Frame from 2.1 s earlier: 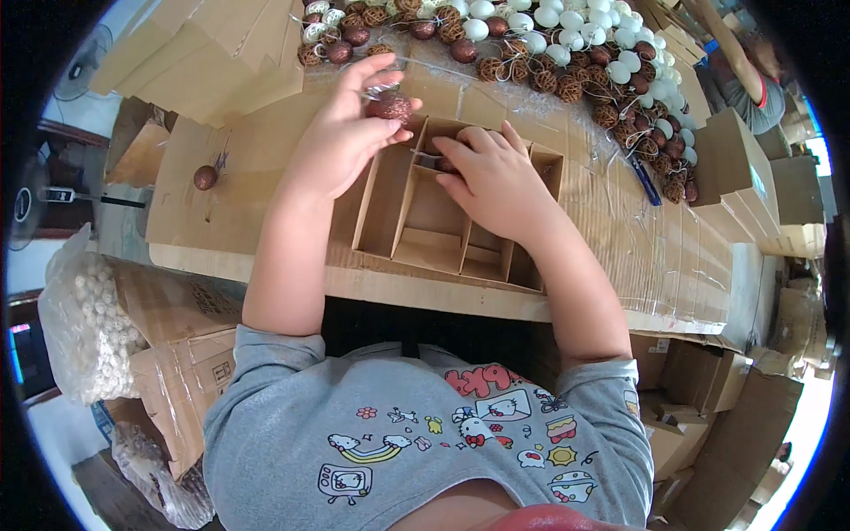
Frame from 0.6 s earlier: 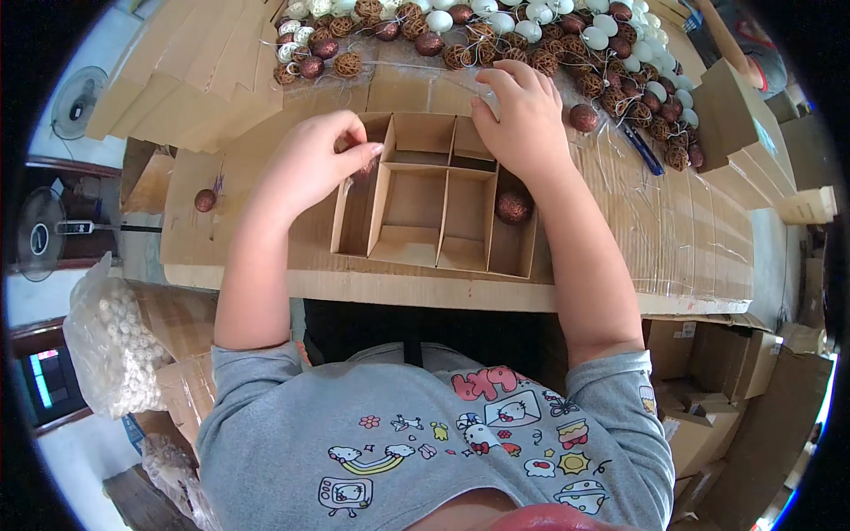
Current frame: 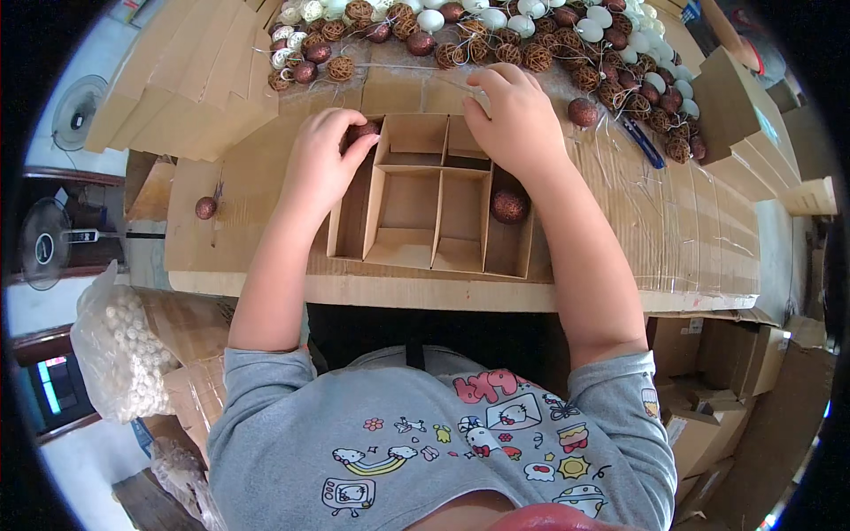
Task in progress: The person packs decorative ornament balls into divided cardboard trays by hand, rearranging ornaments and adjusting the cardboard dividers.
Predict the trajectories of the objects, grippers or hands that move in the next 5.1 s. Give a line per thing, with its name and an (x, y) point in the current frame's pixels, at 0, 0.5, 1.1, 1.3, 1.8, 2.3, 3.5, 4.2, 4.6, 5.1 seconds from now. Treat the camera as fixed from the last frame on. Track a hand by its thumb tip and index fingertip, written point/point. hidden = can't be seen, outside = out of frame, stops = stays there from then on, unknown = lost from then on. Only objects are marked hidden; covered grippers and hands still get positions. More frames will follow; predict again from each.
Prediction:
divided cardboard tray: (432, 195) (432, 195) (432, 195) (432, 195) (432, 195) (432, 192) (444, 175) (446, 177) (442, 178) (455, 181)
brown glitter ball: (363, 134) (362, 137) (374, 131) (347, 102) (351, 141) (364, 129) hidden hidden (373, 120) (373, 120)
brown glitter ball: (509, 204) (509, 204) hidden hidden hidden hidden (518, 190) (521, 213) (523, 228) (523, 228)
brown rattan ball: (537, 58) (537, 58) (537, 58) (537, 58) (537, 58) (537, 58) (537, 58) (537, 58) (537, 58) (554, 66)
left hand: (368, 136)/(358, 120) (355, 154)/(353, 124) (366, 156)/(377, 100) (348, 126)/(351, 82) (347, 150)/(350, 125) (366, 141)/(365, 111) (378, 134)/(386, 93) (381, 136)/(385, 93) (390, 129)/(373, 89) (377, 112)/(377, 87)
right hand: (473, 98)/(472, 79) (472, 101)/(475, 84) (406, 183)/(391, 99) (405, 169)/(399, 162) (408, 218)/(418, 211) (404, 208)/(418, 197) (528, 208)/(519, 171) (490, 272)/(513, 202) (502, 86)/(516, 59) (550, 74)/(555, 55)

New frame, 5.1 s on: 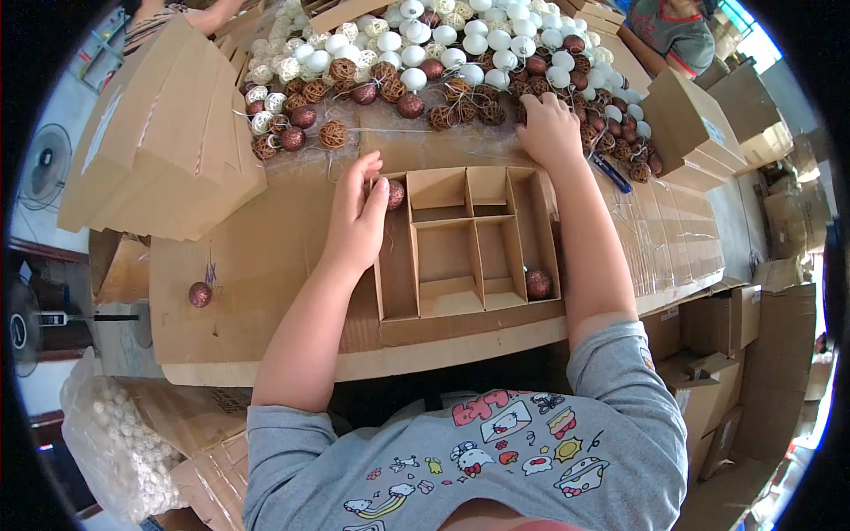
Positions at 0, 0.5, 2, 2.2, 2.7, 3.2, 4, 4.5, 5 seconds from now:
divided cardboard tray: (466, 242) (466, 240) (455, 225) stops
brown rattan ball: (525, 114) (530, 94) (515, 183) (510, 179) (506, 175) (511, 173) (509, 174) (510, 173) (518, 173)
brown rattan ball: (440, 118) (440, 118) (421, 109) (393, 112) (364, 239) (379, 239) (389, 269) (394, 279) (388, 277)
left hand: (381, 180)/(375, 154) (380, 178)/(374, 156) (427, 121)/(414, 95) (415, 123)/(403, 104) (375, 255)/(373, 218) (384, 253)/(378, 216) (391, 281)/(391, 252) (406, 301)/(396, 264) (387, 288)/(391, 261)
right hand: (523, 123)/(525, 104) (514, 97)/(518, 79) (509, 198)/(505, 163) (511, 190)/(501, 153) (512, 185)/(501, 152) (515, 188)/(507, 152) stops

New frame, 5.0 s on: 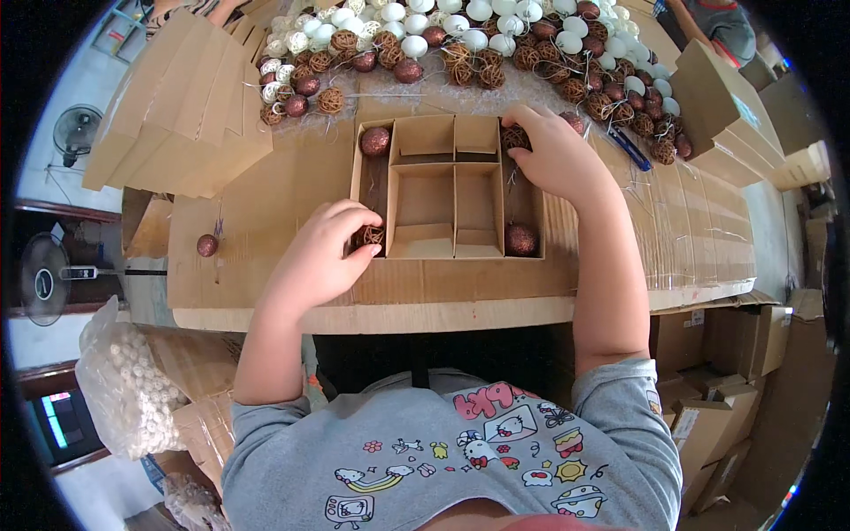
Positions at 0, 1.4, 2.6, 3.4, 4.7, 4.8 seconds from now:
smooth white ball: hidden (525, 15) (461, 122) hidden (434, 198) (432, 194)
left hand: (367, 247)/(372, 221) (527, 27)/(525, 2) (405, 96)/(419, 96) (419, 159)/(420, 139) (419, 221)/(426, 181) (420, 217)/(425, 179)
right hand: (518, 148)/(512, 120) (553, 105)/(558, 106) (507, 122)/(504, 86) (505, 116)/(525, 88) (499, 119)/(504, 86) (498, 119)/(505, 87)

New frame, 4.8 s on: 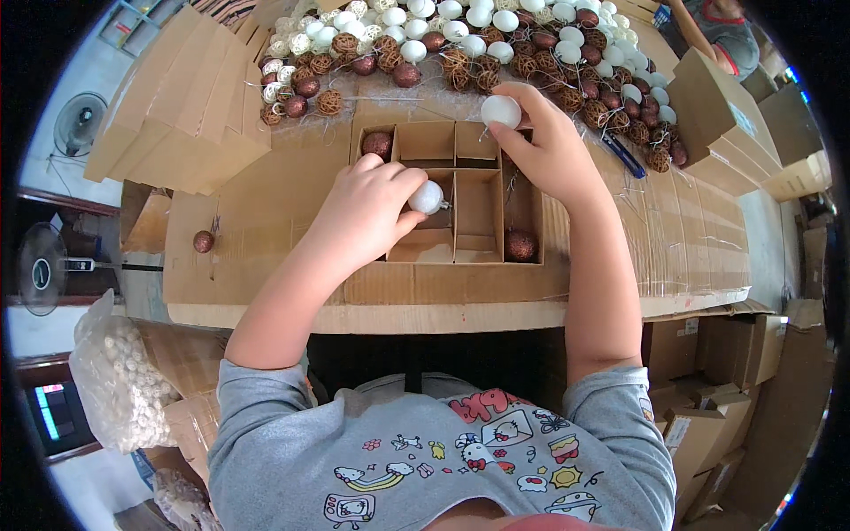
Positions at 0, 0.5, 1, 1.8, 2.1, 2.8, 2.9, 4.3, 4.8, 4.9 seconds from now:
smooth white ball: (425, 196) (380, 170) (366, 180) (370, 179) (375, 196) (376, 187) (376, 179) (382, 200) stops
smooth white ball: (501, 113) (492, 121) (485, 138) (484, 144) (484, 144) (484, 145) (483, 145) (517, 127) (531, 171) (526, 161)
left hand: (413, 219)/(418, 182) (387, 186)/(374, 152) (368, 187)/(361, 162) (370, 197)/(369, 163) (372, 211)/(379, 180) (371, 198)/(376, 169) (373, 192)/(375, 161) (359, 179)/(357, 144) (376, 212)/(374, 152) (376, 215)/(376, 153)
right hand: (491, 124)/(499, 92) (484, 138)/(488, 98) (472, 149)/(486, 123) (470, 154)/(486, 126) (471, 156)/(487, 127) (471, 156)/(488, 130) (470, 156)/(487, 130) (517, 138)/(512, 108) (528, 182)/(524, 153) (529, 172)/(525, 144)

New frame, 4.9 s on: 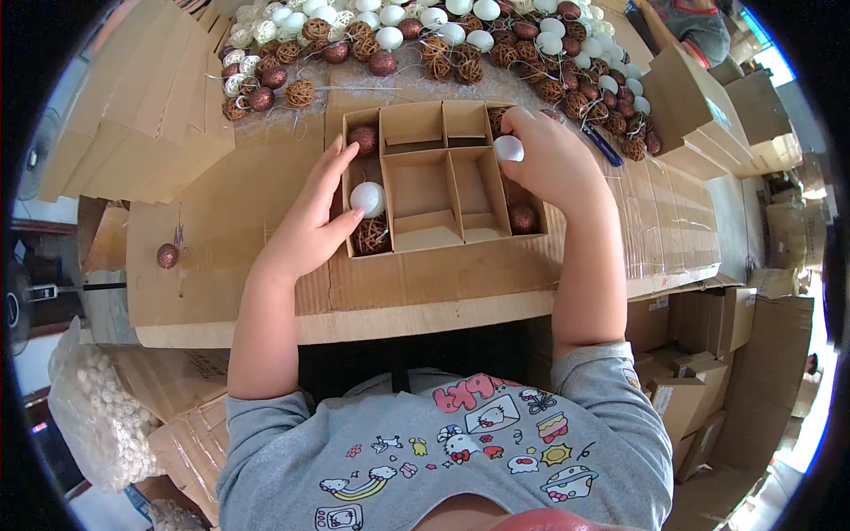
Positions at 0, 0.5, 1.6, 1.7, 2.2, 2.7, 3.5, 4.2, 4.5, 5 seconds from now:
cream rattan ball: hidden hidden hidden hidden (340, 32) (327, 71) (267, 62) (356, 120) (352, 138) (352, 144)
cream rattan ball: hidden hidden hidden hidden hidden hidden hidden (470, 41) (537, 76) (524, 84)
smooth white ball: hidden hidden hidden hidden (370, 52) (302, 120) hidden hidden hidden (272, 147)
left hand: (355, 210)/(354, 145) (355, 201)/(350, 136) outside outside (350, 11)/(354, 17) (320, 53)/(340, 56) (261, 89)/(237, 39) (349, 121)/(360, 95) (349, 142)/(354, 119) (350, 154)/(346, 122)
right hand: (511, 161)/(508, 132) (508, 151)/(493, 116) (513, 110)/(526, 112) (515, 112)/(529, 113) (511, 111)/(519, 109) (429, 98)/(427, 68) (426, 20)/(439, 6) (540, 49)/(524, 42) (567, 83)/(549, 73) (550, 96)/(541, 86)

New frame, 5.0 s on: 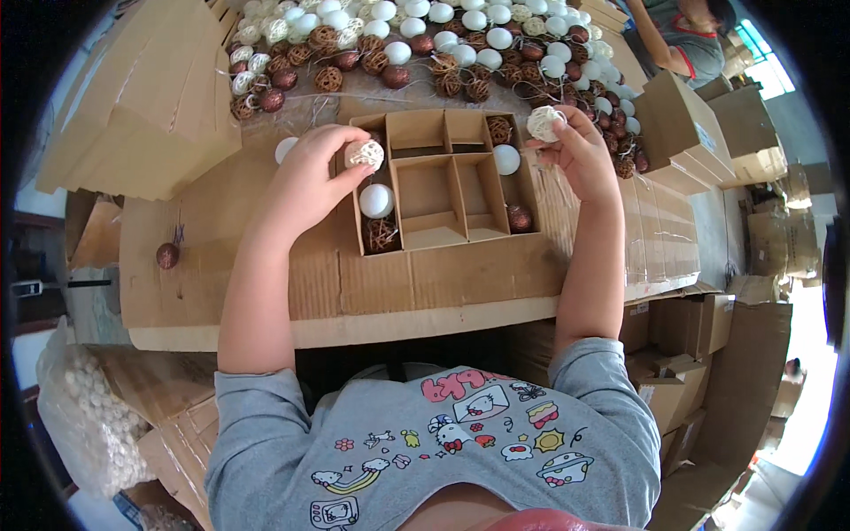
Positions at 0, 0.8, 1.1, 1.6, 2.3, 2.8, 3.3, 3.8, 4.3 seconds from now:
divided cardboard tray: (444, 179) (444, 179) (444, 179) (444, 179) (442, 177) (426, 177) (452, 171) (459, 128) outside
cream rattan ball: (365, 155) (371, 166) (379, 167) (386, 165) (373, 169) (380, 168) (386, 168) (386, 168) hidden
cream rattan ball: (546, 123) (501, 189) (499, 204) (508, 192) (535, 178) (523, 190) (510, 202) (510, 202) hidden
left hand: (365, 165)/(362, 134) (366, 178)/(374, 151) (376, 180)/(384, 155) (381, 177)/(386, 150) (398, 193)/(382, 122) (410, 186)/(393, 131) (378, 136)/(374, 104) (305, 149)/(314, 102) (360, 157)/(358, 143)
right hand: (553, 120)/(544, 110) (517, 202)/(509, 166) (529, 208)/(516, 168) (524, 199)/(516, 169) (499, 183)/(500, 139) (441, 187)/(456, 131) (548, 156)/(536, 142) (566, 97)/(555, 78) outside

